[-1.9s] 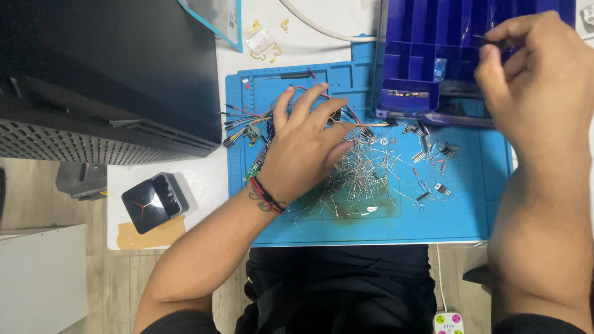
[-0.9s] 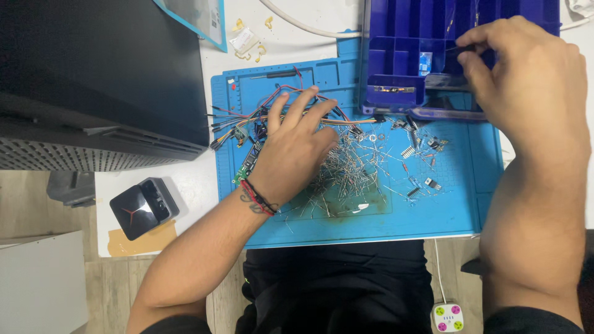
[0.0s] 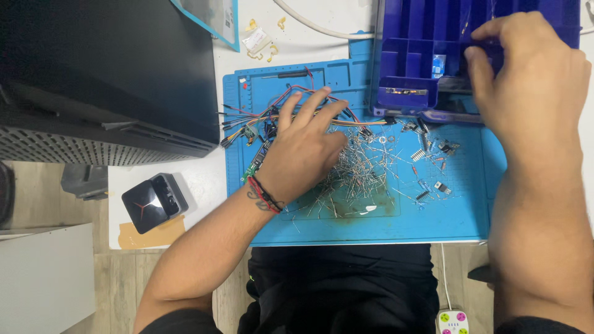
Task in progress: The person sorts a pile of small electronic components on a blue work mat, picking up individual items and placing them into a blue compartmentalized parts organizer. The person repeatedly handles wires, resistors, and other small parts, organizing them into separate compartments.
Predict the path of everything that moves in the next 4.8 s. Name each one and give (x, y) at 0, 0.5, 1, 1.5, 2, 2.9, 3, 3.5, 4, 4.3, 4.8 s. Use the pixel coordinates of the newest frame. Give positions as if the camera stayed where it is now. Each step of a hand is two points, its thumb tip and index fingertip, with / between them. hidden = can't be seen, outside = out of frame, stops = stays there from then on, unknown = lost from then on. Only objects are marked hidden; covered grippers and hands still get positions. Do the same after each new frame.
small resistor with thin leads: hidden hidden (353, 133) (365, 126) (361, 140) (359, 139) (363, 132) hidden hidden hidden hidden
left hand: (339, 139)/(330, 157) (347, 136)/(347, 142) (347, 134)/(352, 131) (354, 146)/(356, 125) (352, 144)/(359, 140) (347, 141)/(355, 140) (342, 138)/(349, 137) (332, 130)/(339, 128) (274, 97)/(282, 97) (297, 154)/(277, 143) (289, 155)/(275, 158)
right hand: (475, 51)/(481, 32) (357, 155)/(370, 129) (359, 132)/(364, 131) (372, 123)/(379, 127) (364, 134)/(370, 135) (364, 136)/(368, 133) (368, 130)/(373, 124) (492, 16)/(505, 14) (447, 48)/(448, 52) (394, 88)/(400, 96) (382, 97)/(389, 104)

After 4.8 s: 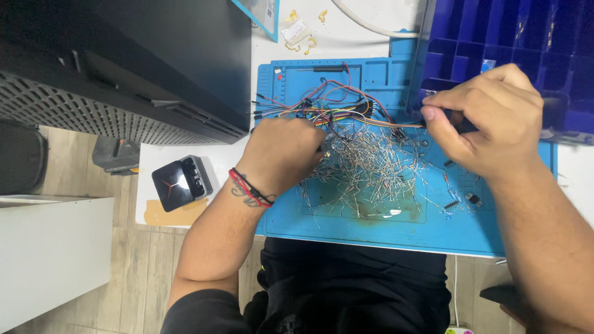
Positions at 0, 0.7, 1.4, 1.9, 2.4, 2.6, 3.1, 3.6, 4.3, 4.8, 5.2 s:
small dark looped wire: hidden (376, 113) (434, 86) (437, 97) (443, 100) (443, 100) (443, 100) (443, 100) hidden hidden hidden
green circuit board with display: (291, 158) (291, 158) (291, 158) (291, 158) (291, 158) (291, 158) (298, 154) (303, 152) (449, 155) (407, 124) (399, 128)
left hand: (317, 150)/(304, 152) (368, 137)/(372, 113) (372, 127)/(366, 114) (351, 105)/(348, 100) (331, 87)/(323, 66) (327, 98)/(311, 89) (298, 169)/(274, 163) (292, 162)/(291, 144) (369, 132)/(392, 122) (381, 129)/(385, 103) (386, 140)/(391, 101)
right hand: (426, 100)/(432, 107) (402, 124)/(410, 110) (447, 79)/(454, 81) (450, 84)/(454, 82) (429, 108)/(430, 115) (422, 122)/(427, 121) (405, 138)/(407, 134) (401, 138)/(405, 138) (398, 139)/(407, 103) (404, 120)/(404, 114) (409, 114)/(400, 120)

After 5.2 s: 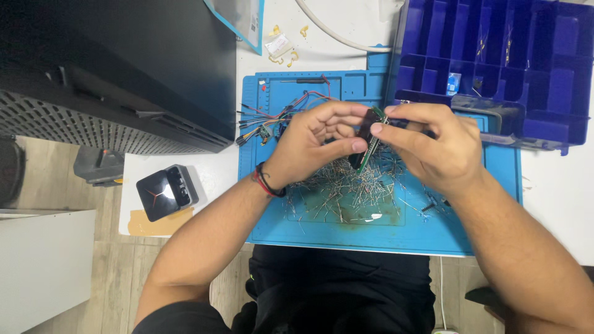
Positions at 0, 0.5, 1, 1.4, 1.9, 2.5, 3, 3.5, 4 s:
green circuit board with display: (368, 138) (354, 127) (363, 106) (446, 28) (420, 21) (419, 11) (417, 8) (417, 19) (417, 30)
left hand: (364, 148)/(367, 112) (352, 133)/(343, 87) (351, 126)/(335, 66) (339, 122)/(354, 109) (340, 124)/(352, 117) (338, 125)/(352, 121) (336, 123)/(352, 120) (336, 122)/(350, 119) (318, 128)/(342, 128)
right hand: (384, 124)/(376, 130) (360, 152)/(375, 113) (378, 118)/(387, 115) (454, 39)/(456, 56) (436, 17)/(441, 37) (424, 32)/(431, 25) (430, 26)/(424, 13) (427, 28)/(421, 21) (409, 103)/(405, 107)

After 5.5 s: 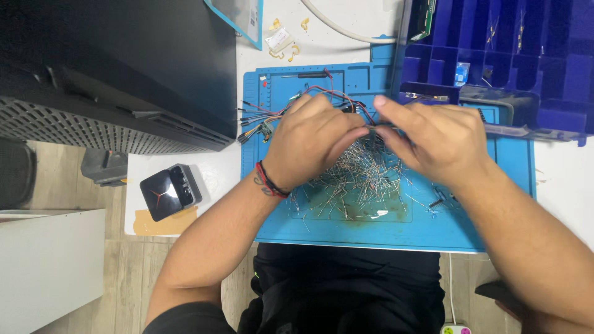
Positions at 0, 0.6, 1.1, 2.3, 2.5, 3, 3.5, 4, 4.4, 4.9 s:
purple jumper wire: (371, 129) (379, 126) (396, 113) (397, 136) (397, 114) (331, 122) (387, 143) (395, 140) (365, 125) (378, 138)
left hand: (365, 131)/(357, 124) (346, 119)/(337, 125) (346, 104)/(341, 98) (352, 117)/(359, 111) (338, 127)/(350, 125) (306, 101)/(316, 86) (366, 139)/(377, 130) (376, 169)/(384, 165) (359, 127)/(367, 118) (373, 153)/(377, 147)
right hand: (379, 123)/(381, 102) (415, 115)/(417, 119) (452, 111)/(454, 104) (453, 102)/(452, 97) (466, 74)/(462, 72) (363, 158)/(368, 160) (421, 167)/(425, 173) (415, 100)/(412, 100) (374, 144)/(369, 147) (383, 128)/(381, 125)

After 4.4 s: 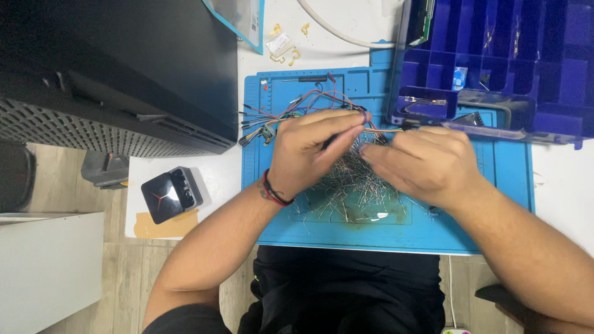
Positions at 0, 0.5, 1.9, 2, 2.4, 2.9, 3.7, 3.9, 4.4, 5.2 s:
purple jumper wire: (367, 129) (379, 142) (376, 133) (376, 131) (376, 134) (378, 137) (378, 131) (381, 131) (456, 68) (444, 76)
left hand: (361, 130)/(369, 122) (374, 156)/(379, 150) (369, 138)/(370, 132) (369, 139)/(370, 134) (366, 134)/(373, 130) (369, 136)/(375, 132) (359, 130)/(372, 121) (368, 137)/(380, 129) (372, 142)/(375, 128) (370, 142)/(374, 132)
right hand: (375, 148)/(371, 150) (384, 131)/(382, 129) (389, 119)/(386, 121) (390, 120)/(385, 119) (387, 127)/(384, 127) (367, 146)/(382, 133) (383, 131)/(381, 133) (384, 128)/(387, 131) (470, 61)/(467, 60) (458, 82)/(448, 60)

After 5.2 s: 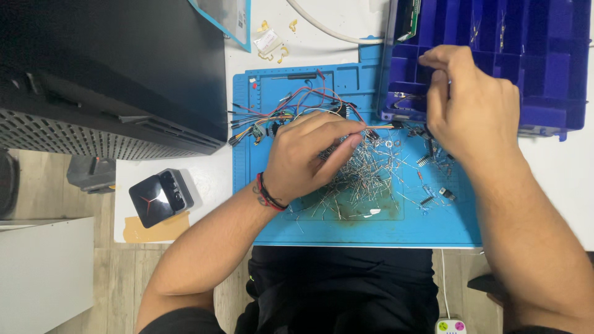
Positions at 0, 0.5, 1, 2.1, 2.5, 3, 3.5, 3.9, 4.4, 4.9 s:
small component with thin leads: hidden hidden hidden (367, 136) (367, 133) (373, 123) (364, 132) (369, 137) stops
left hand: (358, 139)/(362, 129) (333, 156)/(345, 143) (350, 139)/(334, 162) (363, 140)/(366, 135) (360, 136)/(363, 133) (347, 121)/(348, 124) (357, 134)/(360, 130) (361, 140)/(368, 134) (358, 135)/(363, 135) (360, 142)/(361, 138)
right hand: (444, 77)/(433, 55) (422, 92)/(416, 89) (404, 104)/(397, 101) (368, 138)/(378, 133) (373, 128)/(376, 127) (400, 108)/(405, 109) (369, 131)/(373, 129) (373, 135)/(376, 133) (374, 134)/(377, 135) (374, 136)/(381, 138)

